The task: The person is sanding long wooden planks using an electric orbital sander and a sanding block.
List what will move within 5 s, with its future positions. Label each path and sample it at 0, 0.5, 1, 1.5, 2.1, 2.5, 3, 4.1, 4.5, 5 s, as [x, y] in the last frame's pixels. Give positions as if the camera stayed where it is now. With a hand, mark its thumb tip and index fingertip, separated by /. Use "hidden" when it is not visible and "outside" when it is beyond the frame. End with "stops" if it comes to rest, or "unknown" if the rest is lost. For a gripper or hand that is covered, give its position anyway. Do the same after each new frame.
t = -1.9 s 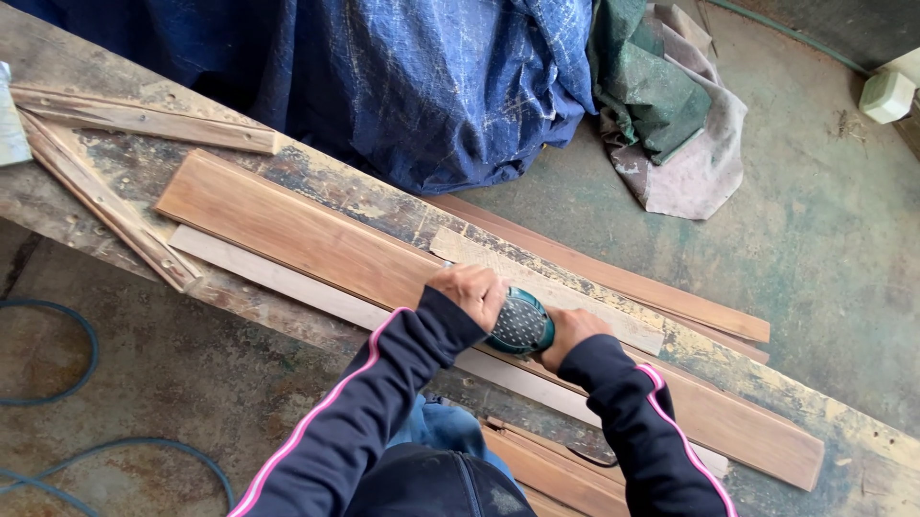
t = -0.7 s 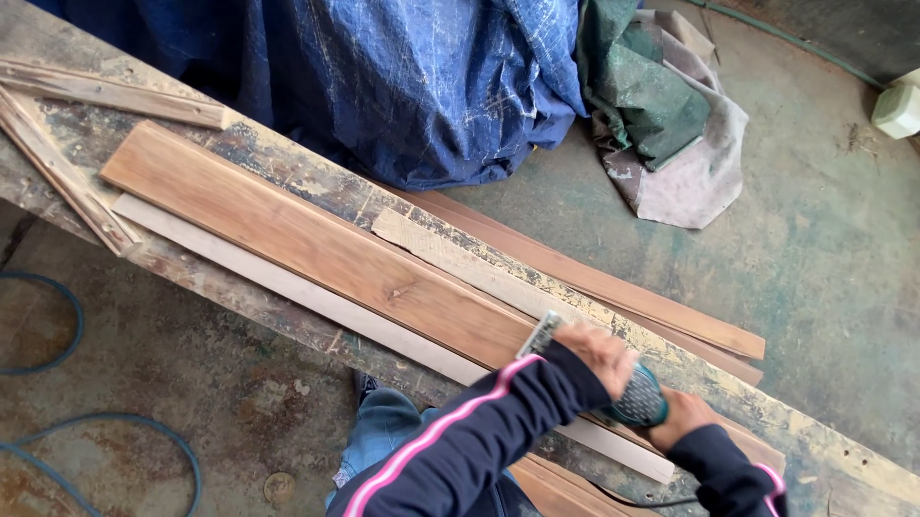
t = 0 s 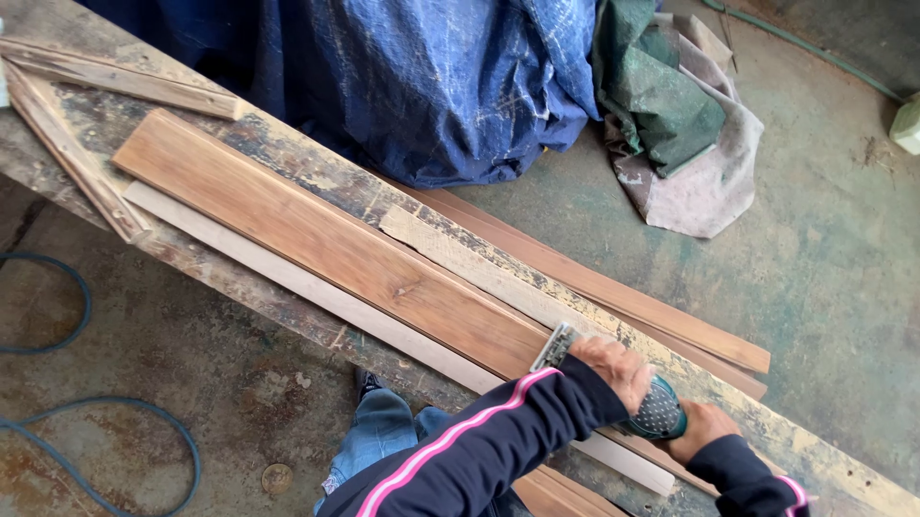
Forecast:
teal electric orbital sander: [651, 406] [521, 331] [463, 308] [575, 396] [552, 370] [552, 361] [693, 441] [667, 401] [595, 391] [707, 471]
left hand: [650, 373]/[632, 372] [508, 291]/[496, 299] [449, 261]/[439, 272] [563, 359]/[548, 365] [542, 335]/[526, 342] [544, 320]/[528, 330] [695, 402]/[674, 403] [669, 377]/[650, 371] [595, 364]/[582, 369] [707, 457]/[682, 438]
right hand: [654, 437]/[666, 414] [531, 363]/[548, 342] [479, 343]/[496, 321] [586, 425]/[596, 400] [569, 402]/[579, 382] [564, 389]/[572, 364] [684, 468]/[695, 443] [674, 431]/[682, 411] [617, 416]/[612, 391] [717, 500]/[712, 474]

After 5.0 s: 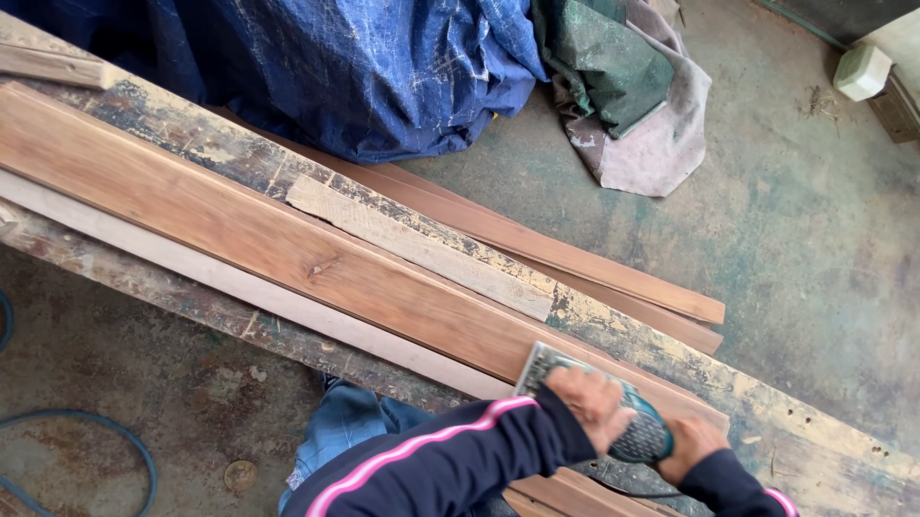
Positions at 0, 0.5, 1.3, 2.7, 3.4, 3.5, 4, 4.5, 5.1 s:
teal electric orbital sander: [634, 428] [626, 415] [438, 294] [57, 135] [242, 213] [281, 228] [441, 315] [419, 331] [289, 272]
left hand: [626, 414]/[603, 398] [630, 381]/[609, 379] [411, 234]/[400, 249] [8, 53]/[33, 81] [203, 130]/[213, 151] [243, 148]/[252, 167] [409, 251]/[408, 262] [374, 264]/[367, 276] [249, 204]/[248, 218]
right hand: [648, 455]/[646, 430] [636, 442]/[645, 422] [457, 325]/[474, 296] [73, 179]/[118, 160] [256, 254]/[292, 235] [295, 272]/[331, 253] [451, 349]/[486, 334] [454, 361]/[476, 341] [311, 307]/[344, 280]

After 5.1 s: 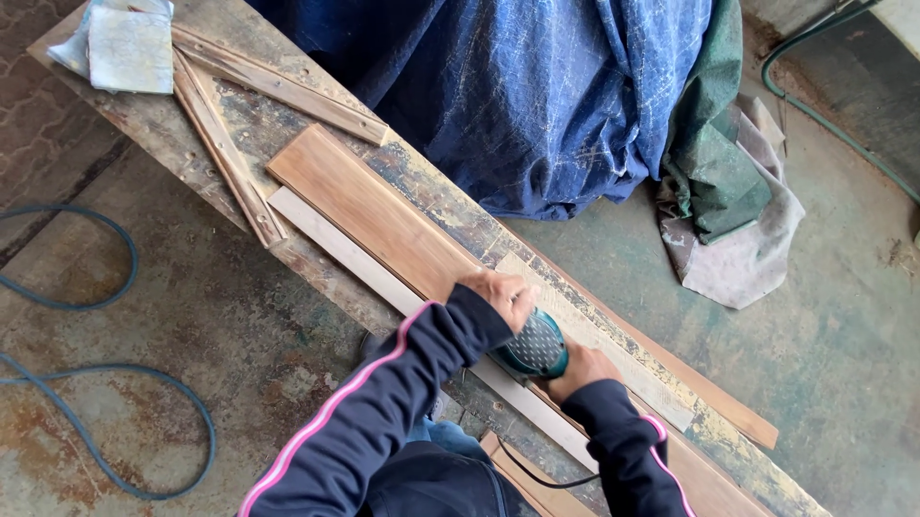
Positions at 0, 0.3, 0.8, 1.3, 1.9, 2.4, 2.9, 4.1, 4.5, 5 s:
teal electric orbital sander: [532, 345] [595, 396] [614, 387] [516, 298] [357, 163] [316, 128] [423, 225] [361, 206] [357, 201] [287, 148]
left hand: [534, 291]/[519, 297] [593, 358]/[577, 364] [629, 407]/[621, 348] [521, 302]/[512, 247] [353, 157]/[347, 109] [315, 121]/[308, 70] [415, 221]/[414, 168] [335, 141]/[323, 151] [333, 140]/[324, 151] [261, 79]/[259, 94]
right hand: [534, 375]/[556, 355] [596, 423]/[611, 406] [605, 416]/[629, 407] [514, 335]/[539, 323] [365, 208]/[390, 196] [323, 171]/[351, 163] [423, 268]/[454, 267] [366, 245]/[397, 232] [362, 240]/[394, 228] [304, 192]/[339, 176]

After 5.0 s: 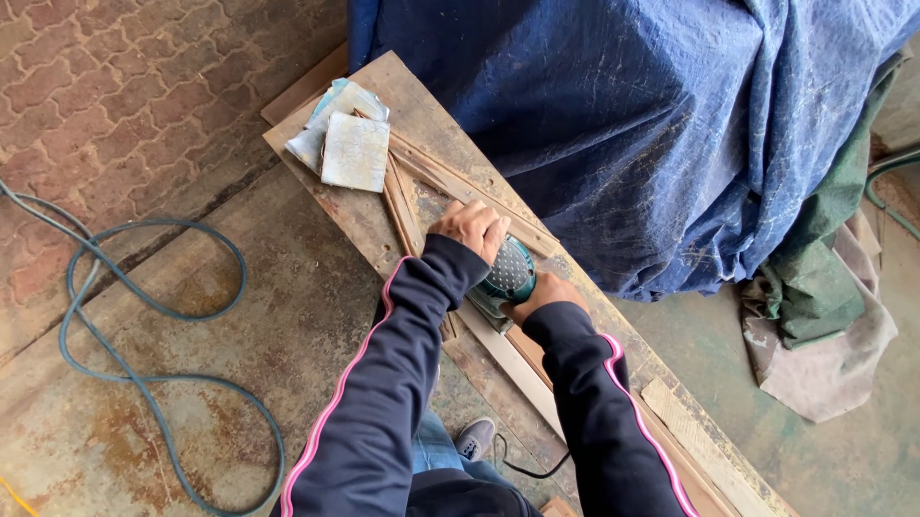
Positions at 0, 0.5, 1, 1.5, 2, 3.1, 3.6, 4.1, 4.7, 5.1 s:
teal electric orbital sander: [503, 273] [606, 390] [706, 495] [671, 441] [561, 304] [566, 324] [660, 424] [600, 346] [525, 293] [615, 398]
left hand: [508, 220]/[495, 227] [614, 349]/[594, 349] [730, 476]/[698, 446] [707, 408]/[671, 386] [583, 257]/[559, 261] [582, 271]/[560, 273] [683, 376]/[657, 369] [618, 298]/[596, 298] [550, 253]/[540, 252] [643, 357]/[620, 355]
right hand: [505, 311]/[532, 295] [591, 420]/[614, 406] [683, 515]/[707, 505] [657, 466]/[685, 459] [561, 341]/[580, 327] [559, 355]/[583, 342] [640, 451]/[666, 444] [589, 378]/[610, 368] [541, 337]/[550, 323] [622, 440]/[623, 420]

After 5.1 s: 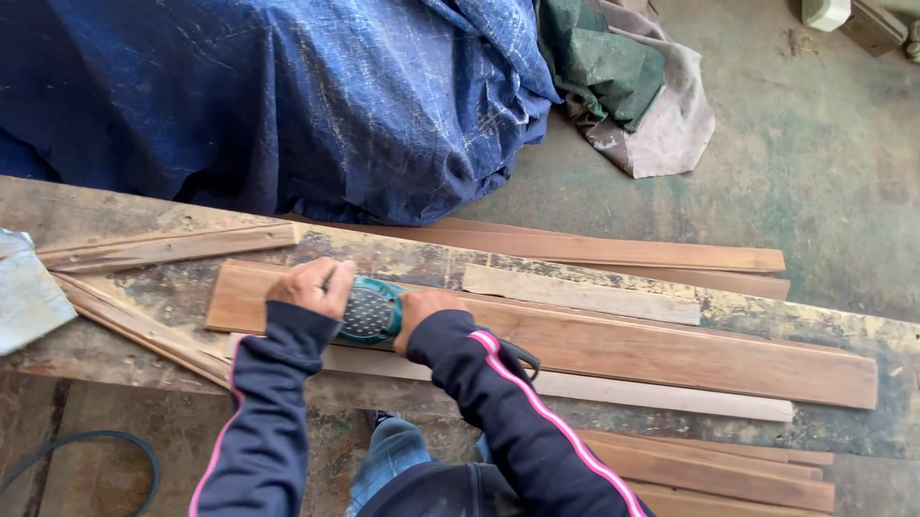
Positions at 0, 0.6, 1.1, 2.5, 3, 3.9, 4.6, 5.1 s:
teal electric orbital sander: [367, 312] [612, 344] [694, 361] [713, 361] [730, 354] [511, 310] [579, 346] [656, 367]
left hand: [346, 263]/[338, 275] [608, 300]/[585, 311] [701, 323]/[672, 327] [720, 324]/[687, 325] [738, 322]/[706, 323] [496, 269]/[479, 284] [568, 311]/[544, 322] [658, 339]/[631, 341]
right hand: [404, 338]/[405, 319] [624, 372]/[623, 345] [689, 385]/[696, 359] [706, 385]/[714, 358] [724, 378]/[735, 355] [531, 336]/[538, 308] [591, 366]/[597, 339] [657, 386]/[664, 359]

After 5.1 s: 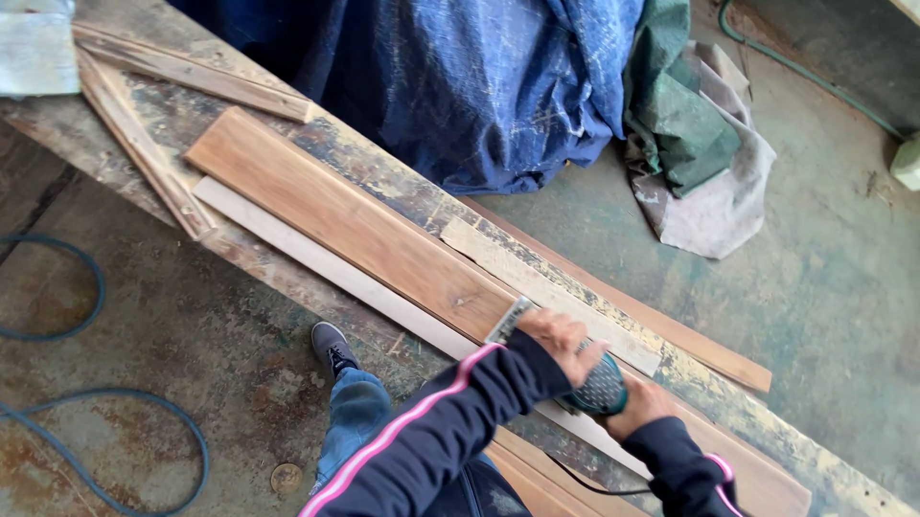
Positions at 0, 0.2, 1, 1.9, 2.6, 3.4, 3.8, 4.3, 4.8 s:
teal electric orbital sander: [594, 383] [547, 344] [690, 438] [748, 473] [710, 446] [673, 419] [654, 405] [633, 386] [603, 373]
left hand: [603, 346]/[577, 340] [559, 314]/[534, 311] [700, 428]/[691, 401] [733, 488]/[768, 444] [694, 458]/[721, 416] [654, 431]/[681, 388] [632, 417]/[655, 376] [611, 396]/[634, 355] [609, 355]/[586, 331]
right hand: [590, 409]/[609, 388] [552, 376]/[572, 357] [687, 467]/[699, 453] [748, 503]/[762, 489] [718, 476]/[727, 459] [686, 448]/[687, 420] [663, 435]/[670, 407] [641, 419]/[652, 396] [607, 402]/[622, 381]

